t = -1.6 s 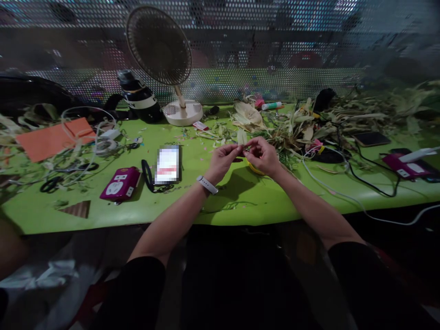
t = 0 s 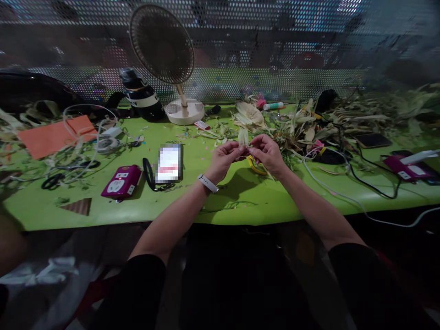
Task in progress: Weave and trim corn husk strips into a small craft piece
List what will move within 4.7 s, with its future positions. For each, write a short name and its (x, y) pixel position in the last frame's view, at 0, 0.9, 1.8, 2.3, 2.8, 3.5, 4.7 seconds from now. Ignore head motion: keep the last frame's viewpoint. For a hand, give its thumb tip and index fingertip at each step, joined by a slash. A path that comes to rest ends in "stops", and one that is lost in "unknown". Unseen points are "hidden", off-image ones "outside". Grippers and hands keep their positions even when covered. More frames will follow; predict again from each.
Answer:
right hand: (247, 150)/(252, 145) (244, 153)/(245, 152) (246, 150)/(248, 151) (246, 148)/(250, 149) (246, 149)/(250, 149) (246, 153)/(244, 152) (245, 155)/(241, 154)

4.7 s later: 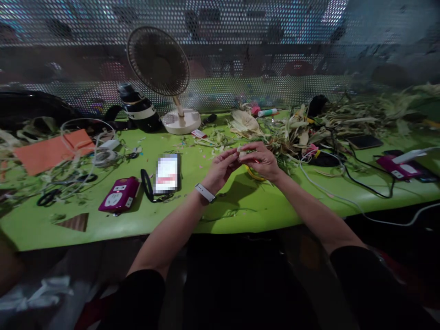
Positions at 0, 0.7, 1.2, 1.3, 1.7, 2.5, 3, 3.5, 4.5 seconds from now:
right hand: (242, 162)/(239, 161) (240, 162)/(238, 160) (242, 161)/(240, 161) (242, 159)/(241, 159) (243, 158)/(242, 157) (244, 157)/(245, 156) (245, 158)/(245, 157) (245, 160)/(244, 160) (244, 156)/(248, 156)

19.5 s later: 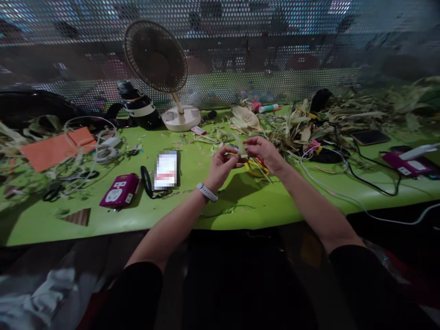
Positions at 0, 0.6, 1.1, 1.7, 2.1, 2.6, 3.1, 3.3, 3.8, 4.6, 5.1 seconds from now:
left hand: (242, 155)/(234, 154) (242, 157)/(235, 155) (241, 154)/(233, 153) (241, 154)/(237, 154) (236, 154)/(235, 155) (237, 154)/(236, 154) (242, 154)/(240, 154) (243, 154)/(241, 156) (247, 158)/(242, 161) (243, 156)/(238, 158) (243, 155)/(237, 155)
right hand: (246, 149)/(249, 146) (242, 151)/(246, 149) (241, 154)/(246, 151) (243, 156)/(245, 154) (241, 157)/(242, 153) (240, 153)/(242, 153) (242, 150)/(247, 148) (246, 144)/(245, 148) (251, 139)/(255, 148) (240, 150)/(249, 158) (247, 143)/(253, 155)

